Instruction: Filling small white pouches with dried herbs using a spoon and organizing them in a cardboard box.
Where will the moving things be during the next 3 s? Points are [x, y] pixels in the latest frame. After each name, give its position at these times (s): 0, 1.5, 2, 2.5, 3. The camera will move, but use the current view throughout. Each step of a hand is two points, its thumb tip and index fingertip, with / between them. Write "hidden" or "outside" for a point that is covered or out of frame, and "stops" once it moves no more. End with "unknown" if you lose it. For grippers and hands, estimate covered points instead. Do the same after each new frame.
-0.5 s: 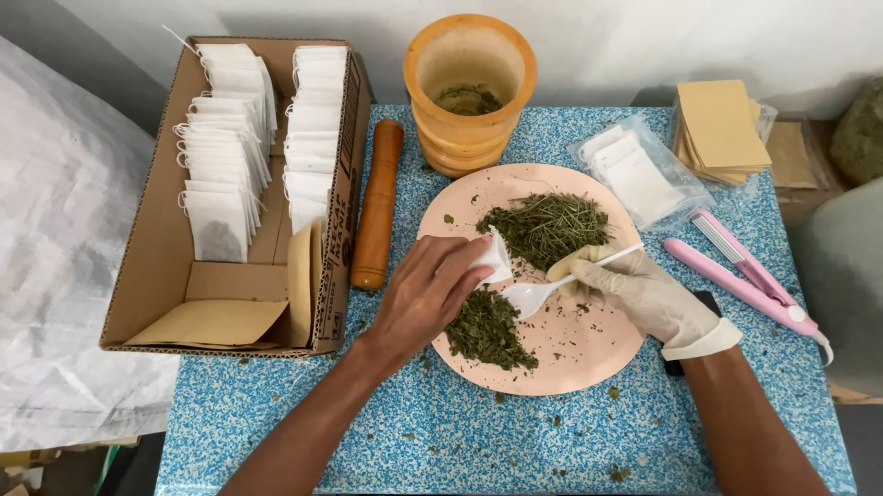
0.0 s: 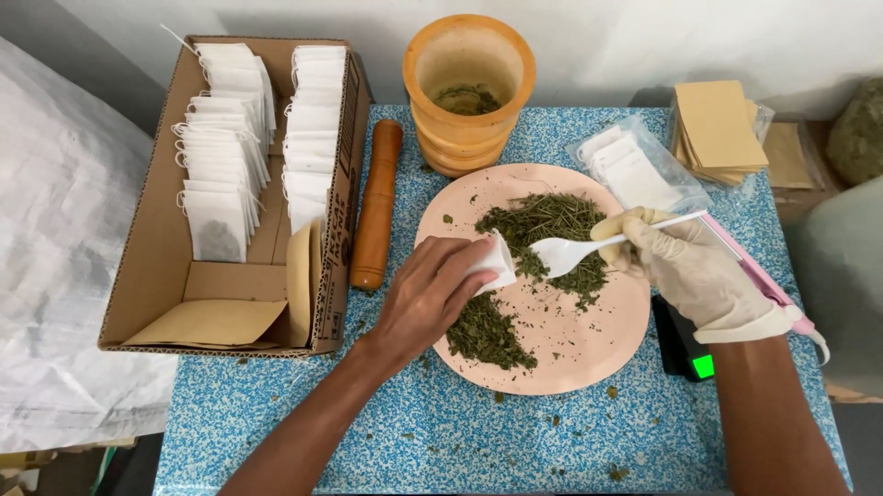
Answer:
small white pouch: [494, 262] [488, 265] [479, 267] [470, 254] [471, 256]
white plastic spoon: [607, 241] [551, 264] [566, 258] [574, 283] [585, 307]
left hand: [486, 276]/[488, 245] [497, 295]/[483, 236] [500, 297]/[480, 235] [486, 288]/[469, 224] [485, 282]/[475, 226]
right hand: [630, 227]/[600, 235] [531, 255]/[534, 262] [560, 252]/[543, 247] [582, 259]/[558, 279] [589, 286]/[576, 303]

